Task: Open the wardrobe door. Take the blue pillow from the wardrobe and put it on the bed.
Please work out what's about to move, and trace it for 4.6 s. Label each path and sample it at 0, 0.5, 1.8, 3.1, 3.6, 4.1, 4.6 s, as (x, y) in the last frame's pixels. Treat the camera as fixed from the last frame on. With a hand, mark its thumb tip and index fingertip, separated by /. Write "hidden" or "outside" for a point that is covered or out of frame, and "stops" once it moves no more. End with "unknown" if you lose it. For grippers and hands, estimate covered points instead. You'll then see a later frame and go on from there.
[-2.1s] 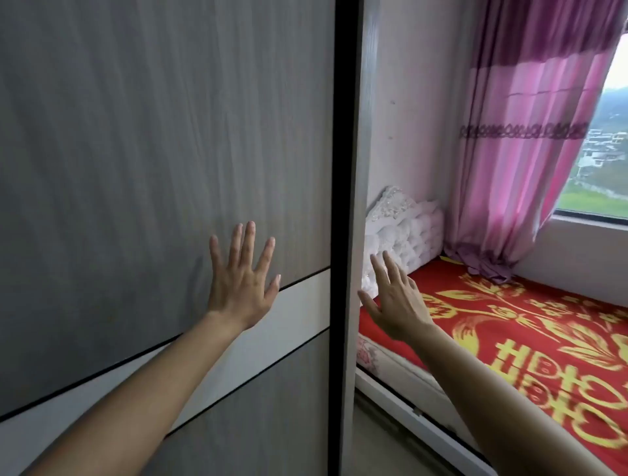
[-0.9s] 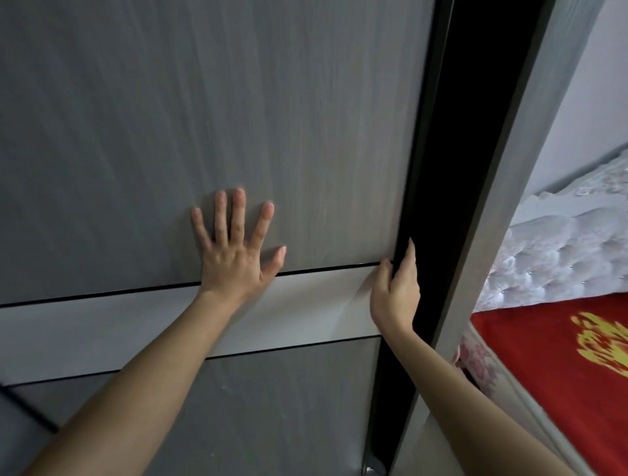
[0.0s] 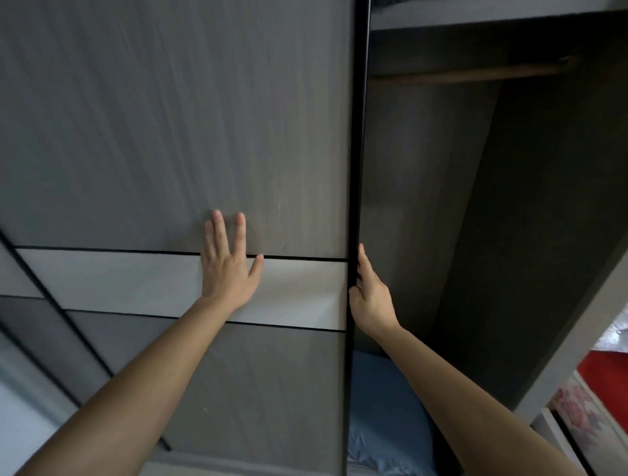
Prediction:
gray sliding wardrobe door: (182, 196) (102, 210) (165, 226) hidden hidden hidden hidden
blue pillow: (390, 414) (390, 414) (390, 414) (390, 414) (355, 398) (359, 382) (373, 400)
left hand: (261, 255)/(239, 215) (195, 283)/(196, 238) (319, 274)/(322, 254) (343, 396)/(341, 386) (334, 445)/(338, 408) (340, 420)/(340, 385) (353, 384)/(365, 380)
right hand: (358, 289)/(362, 243) (275, 296)/(273, 248) (381, 298)/(383, 286) (374, 405)/(379, 390) (369, 442)/(372, 417) (378, 412)/(374, 393) (394, 424)/(400, 406)

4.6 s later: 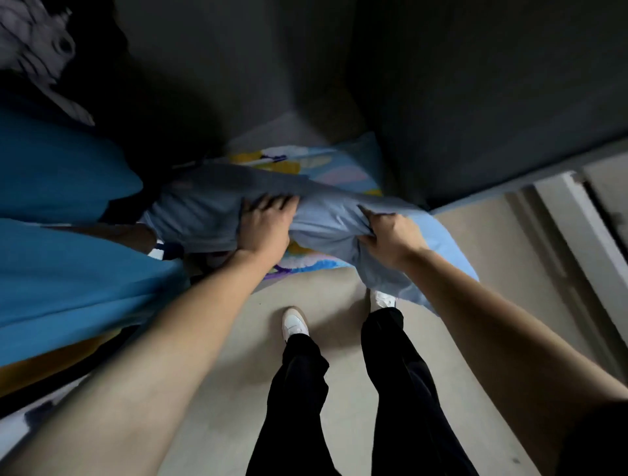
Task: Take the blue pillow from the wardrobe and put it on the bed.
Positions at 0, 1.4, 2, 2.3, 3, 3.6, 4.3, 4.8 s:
blue pillow: (319, 221) outside outside outside outside outside outside outside
left hand: (278, 220)/(293, 198) outside outside outside outside outside outside outside
right hand: (362, 236)/(360, 202) outside outside outside outside outside outside outside

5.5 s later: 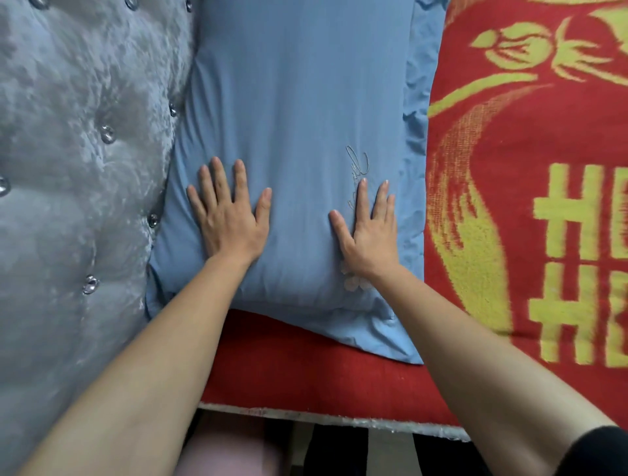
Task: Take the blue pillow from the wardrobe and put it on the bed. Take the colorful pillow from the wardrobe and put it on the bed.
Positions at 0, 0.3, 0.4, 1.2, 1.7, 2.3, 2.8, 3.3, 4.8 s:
left hand: (264, 194)/(236, 167) (276, 249)/(251, 222) (281, 257)/(254, 230) unknown
right hand: (335, 215)/(365, 184) (338, 274)/(356, 236) (349, 280)/(360, 240) unknown

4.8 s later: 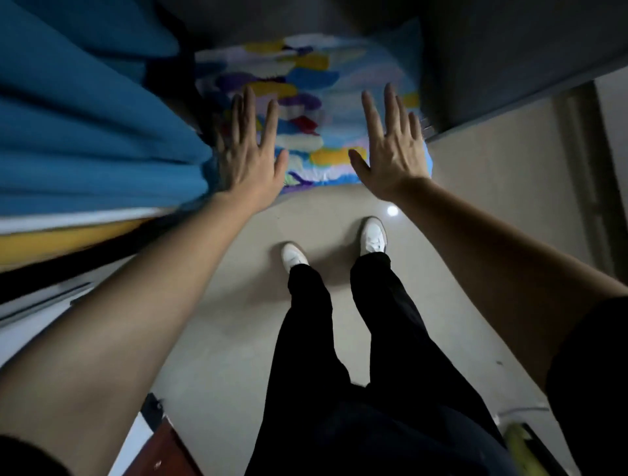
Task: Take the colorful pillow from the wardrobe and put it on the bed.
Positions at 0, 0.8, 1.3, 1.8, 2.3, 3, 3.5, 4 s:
colorful patterned pillow: (312, 110) (322, 144) (322, 121) (394, 209) outside outside hidden hidden
left hand: (285, 151)/(270, 102) (305, 185)/(302, 152) (307, 180)/(299, 143) (377, 229)/(397, 201) unknown
right hand: (354, 150)/(370, 93) (342, 189)/(340, 153) (353, 165)/(341, 142) (437, 256)/(449, 217) outside unknown

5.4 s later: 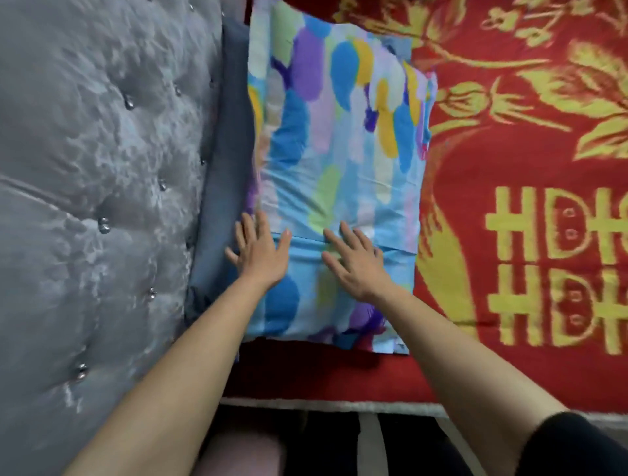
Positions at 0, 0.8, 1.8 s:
colorful patterned pillow: (332, 182) (327, 170) (296, 185)
left hand: (286, 231)/(256, 211) (245, 166)/(237, 151) (229, 209)/(203, 199)
right hand: (323, 254)/(327, 229) (388, 206)/(423, 217) (352, 230)/(386, 207)

